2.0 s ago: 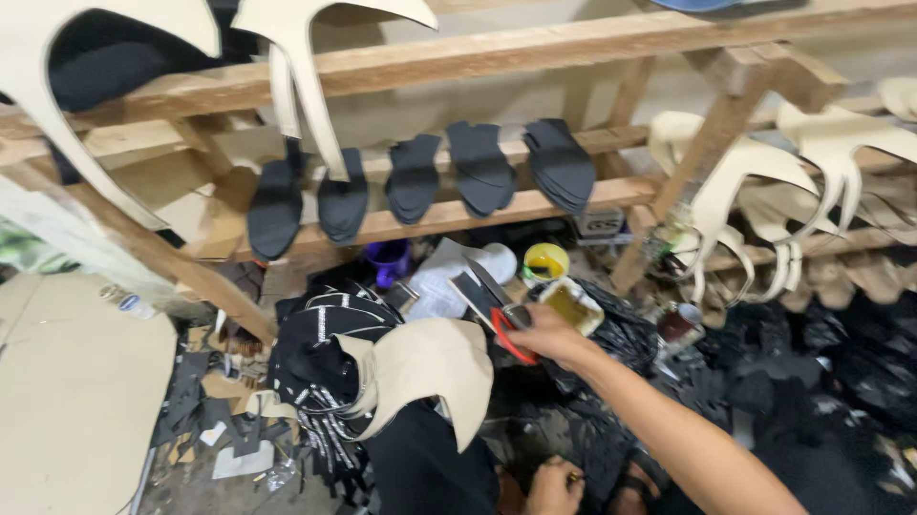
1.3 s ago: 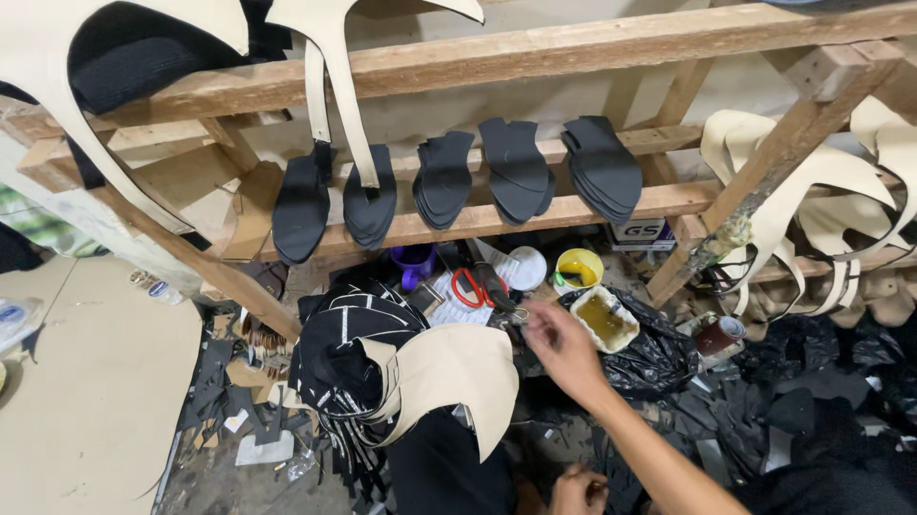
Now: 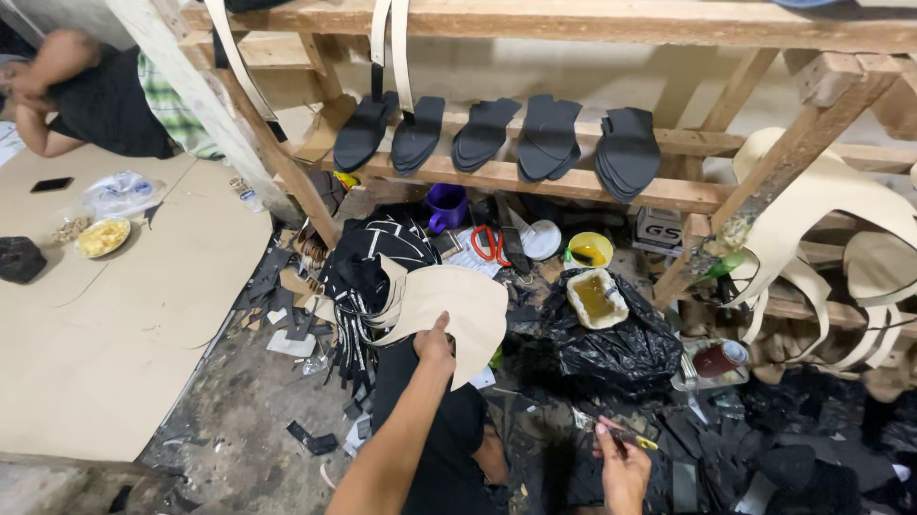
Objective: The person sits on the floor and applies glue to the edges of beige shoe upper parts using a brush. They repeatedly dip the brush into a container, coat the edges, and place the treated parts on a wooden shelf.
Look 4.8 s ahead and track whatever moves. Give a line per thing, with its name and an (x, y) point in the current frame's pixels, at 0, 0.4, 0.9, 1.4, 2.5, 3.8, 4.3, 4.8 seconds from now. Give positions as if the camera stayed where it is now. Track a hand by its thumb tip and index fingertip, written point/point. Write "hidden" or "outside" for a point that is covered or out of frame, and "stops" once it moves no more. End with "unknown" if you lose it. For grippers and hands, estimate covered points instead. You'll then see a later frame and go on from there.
yellow-tipped glue brush: (619, 432) (621, 432) (679, 408) (635, 305) (641, 327) (783, 505) (766, 495) (718, 467)
beige shoe upper with straps: (456, 303) (455, 314) (510, 336) (524, 371) (550, 428) (522, 467) (518, 469) (525, 464)
left hand: (448, 305)/(443, 314) (437, 311)/(436, 316) (489, 318)/(491, 309) (516, 346)/(519, 331) (557, 440)/(578, 411) outside outside outside
right hand: (599, 415)/(600, 406) (604, 413)/(605, 405) (653, 395)/(655, 388) (617, 314)/(623, 306) (589, 340)/(630, 300) (735, 480)/(801, 479) (718, 469)/(778, 467) (680, 448)/(734, 440)

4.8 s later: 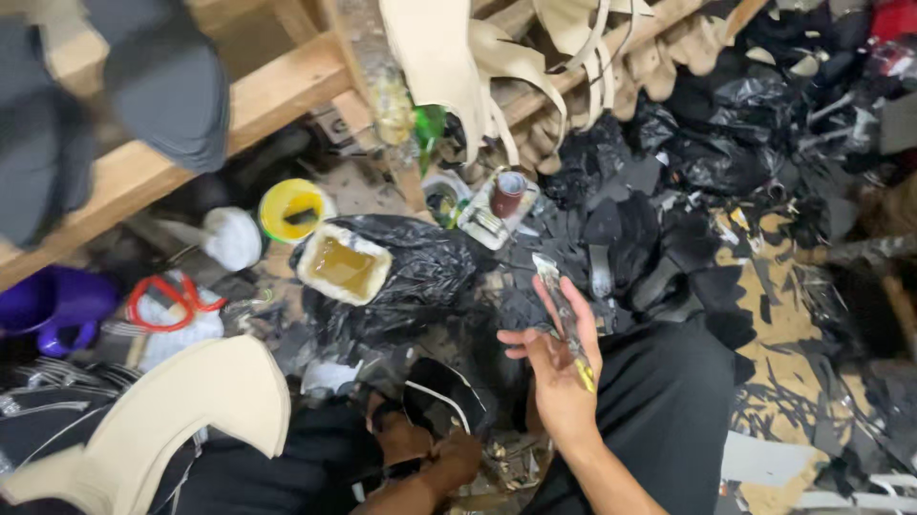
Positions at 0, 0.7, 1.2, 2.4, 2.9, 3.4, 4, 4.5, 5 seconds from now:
yellow-tipped glue brush: (566, 323) (498, 343) (482, 348) (449, 289) (461, 321) (427, 313) (396, 243) (398, 245) (447, 261)
beige shoe upper with straps: (441, 401) (443, 439) (408, 426) (413, 444) (432, 494) (384, 387) (343, 471) (358, 456) (379, 432)
left hand: (471, 457)/(473, 450) (424, 426)/(406, 383) (402, 416)/(407, 390) (392, 430)/(389, 368) (287, 445)/(310, 352) (382, 391)/(387, 365) (314, 465)/(310, 409) (329, 441)/(323, 394) (355, 407)/(338, 350)
right hand: (530, 335)/(562, 285) (464, 371)/(464, 313) (438, 363)/(441, 306) (414, 343)/(411, 328) (449, 361)/(419, 301) (409, 362)/(410, 276) (384, 261)/(385, 244) (389, 261)/(392, 248) (405, 297)/(400, 279)

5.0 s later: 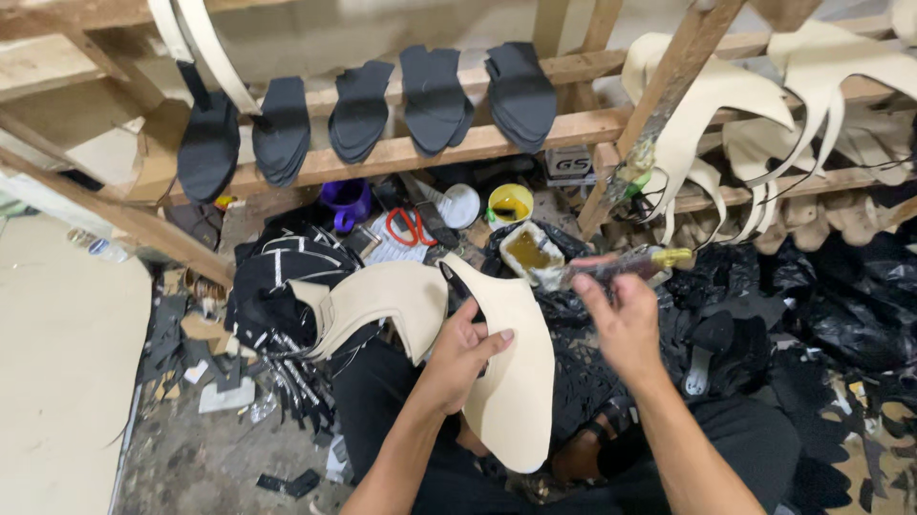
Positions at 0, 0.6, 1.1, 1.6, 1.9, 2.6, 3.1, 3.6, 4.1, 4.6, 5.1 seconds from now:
yellow-tipped glue brush: (619, 266) (603, 269) (599, 287) (607, 289) (603, 285) (548, 256) (562, 260) (611, 247) (598, 261) (594, 265) (613, 282)
beige shoe upper with straps: (516, 365) (525, 368) (521, 359) (529, 359) (530, 362) (491, 315) (512, 340) (514, 338) (523, 344) (515, 332) (515, 324)
left hand: (512, 336)/(509, 297) (523, 340)/(523, 300) (516, 331)/(513, 294) (520, 327)/(514, 289) (524, 332)/(520, 293) (459, 300)/(461, 291) (492, 322)/(494, 304) (506, 322)/(500, 289) (519, 330)/(516, 298) (506, 317)/(500, 291) (493, 304)/(485, 285)
right hand: (578, 279)/(575, 267) (575, 283)/(574, 272) (574, 304)/(571, 292) (577, 303)/(576, 289) (573, 294)/(573, 278) (537, 265)/(543, 258) (556, 272)/(554, 261) (583, 264)/(581, 258) (577, 283)/(574, 272) (579, 286)/(577, 276) (590, 304)/(589, 290)

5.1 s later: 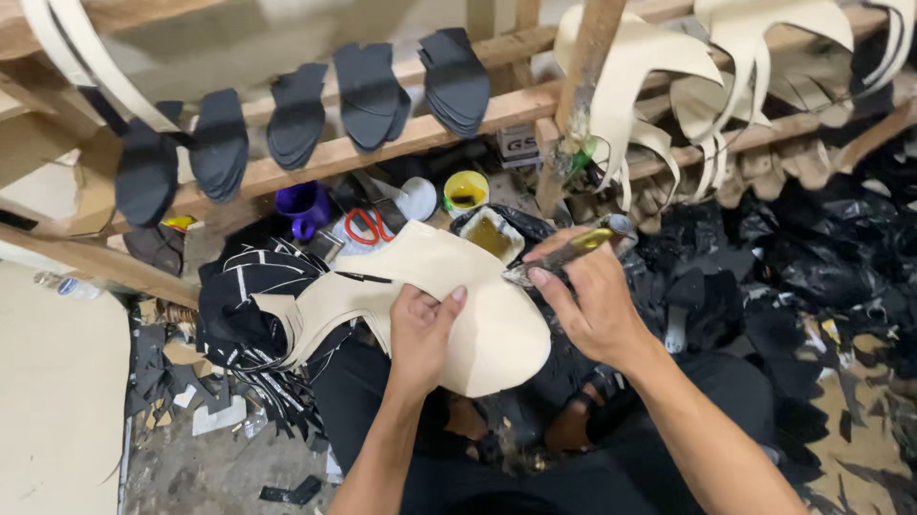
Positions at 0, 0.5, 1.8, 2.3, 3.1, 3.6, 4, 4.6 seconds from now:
yellow-tipped glue brush: (562, 255) (586, 270) (613, 278) (611, 299) (514, 240) (557, 229) (597, 238) (591, 254)
beige shoe upper with straps: (480, 308) (479, 279) (489, 275) (470, 266) (438, 260) (449, 249) (461, 243) (456, 241)
left hand: (456, 291)/(448, 273) (472, 293)/(462, 265) (492, 294)/(488, 269) (476, 288)/(470, 265) (461, 291)/(461, 273) (479, 284)/(479, 275) (491, 282)/(492, 275) (491, 276)/(492, 272)
right hand: (542, 279)/(540, 266) (553, 297)/(569, 236) (581, 279)/(580, 261) (565, 281)/(567, 262) (507, 250)/(509, 241) (538, 240)/(545, 239) (561, 242)/(559, 227) (563, 265)/(559, 253)

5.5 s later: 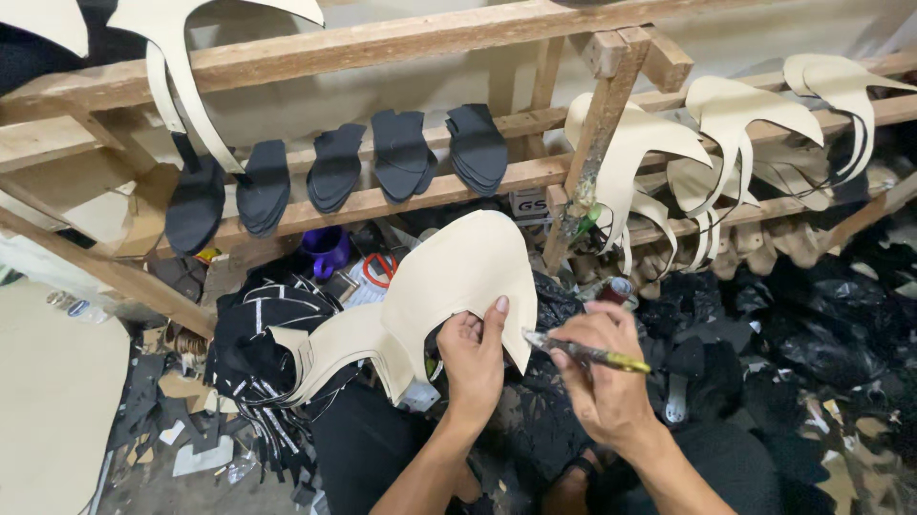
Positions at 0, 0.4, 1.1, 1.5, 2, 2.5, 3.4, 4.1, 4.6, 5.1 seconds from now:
yellow-tipped glue brush: (587, 353) (560, 397) (605, 395) (700, 282) (605, 214) (620, 179) (544, 302) (574, 281) (627, 403) (652, 358)
beige shoe upper with straps: (470, 272) (464, 267) (472, 270) (474, 266) (526, 266) (526, 243) (411, 190) (489, 285) (464, 290) (466, 289)
left hand: (499, 301)/(502, 303) (501, 299)/(504, 296) (505, 301)/(508, 309) (507, 301)/(503, 319) (525, 341)/(530, 339) (476, 322)/(487, 303) (429, 219)/(440, 183) (497, 299)/(507, 297) (466, 276)/(483, 277) (471, 282)/(479, 278)
right hand: (555, 354)/(557, 340) (545, 386)/(545, 371) (552, 384)/(553, 370) (647, 283)/(637, 269) (559, 270)/(586, 173) (572, 237)/(599, 128) (499, 349)/(551, 249) (522, 335)/(573, 229) (589, 378)/(584, 352) (610, 340)/(606, 310)

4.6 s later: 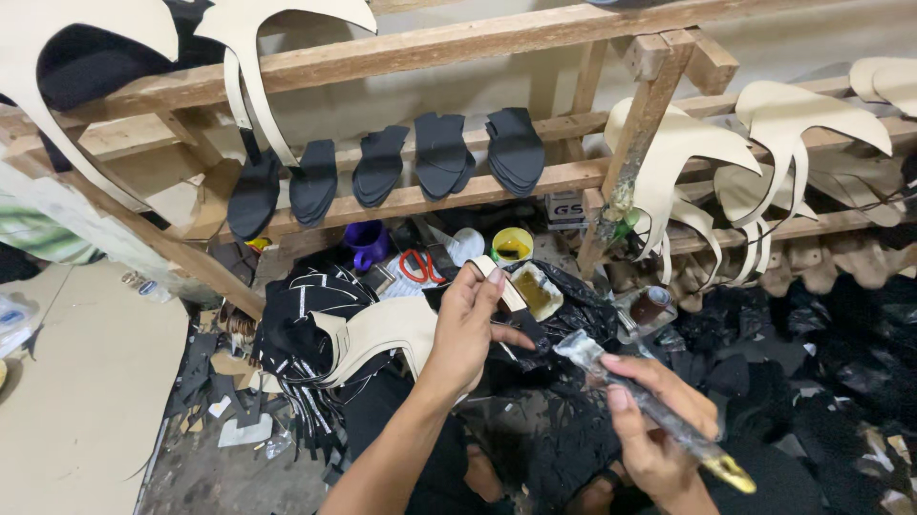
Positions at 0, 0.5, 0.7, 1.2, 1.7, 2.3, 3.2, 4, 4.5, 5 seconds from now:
yellow-tipped glue brush: (653, 409) (683, 367) (623, 290) (583, 338) (749, 79) outside (855, 29) (654, 316) (609, 353) (599, 382)
beige shoe upper with straps: (494, 286) (500, 286) (528, 299) (503, 337) (461, 296) (385, 150) outside (400, 18) stops
left hand: (497, 273)/(513, 275) (501, 279)/(510, 276) (546, 319)/(543, 280) (500, 304)/(522, 302) (490, 332)/(492, 303) (438, 239)/(434, 215) outside (549, 310)/(538, 315) (521, 383)/(521, 377) (358, 357)/(347, 347)
right hand: (614, 381)/(610, 354) (639, 345)/(637, 315) (592, 310)/(613, 249) (545, 385)/(576, 286) (681, 126)/(801, 21) outside (803, 68)/outside (623, 318)/(672, 279) (582, 358)/(628, 326) (582, 387)/(618, 352)

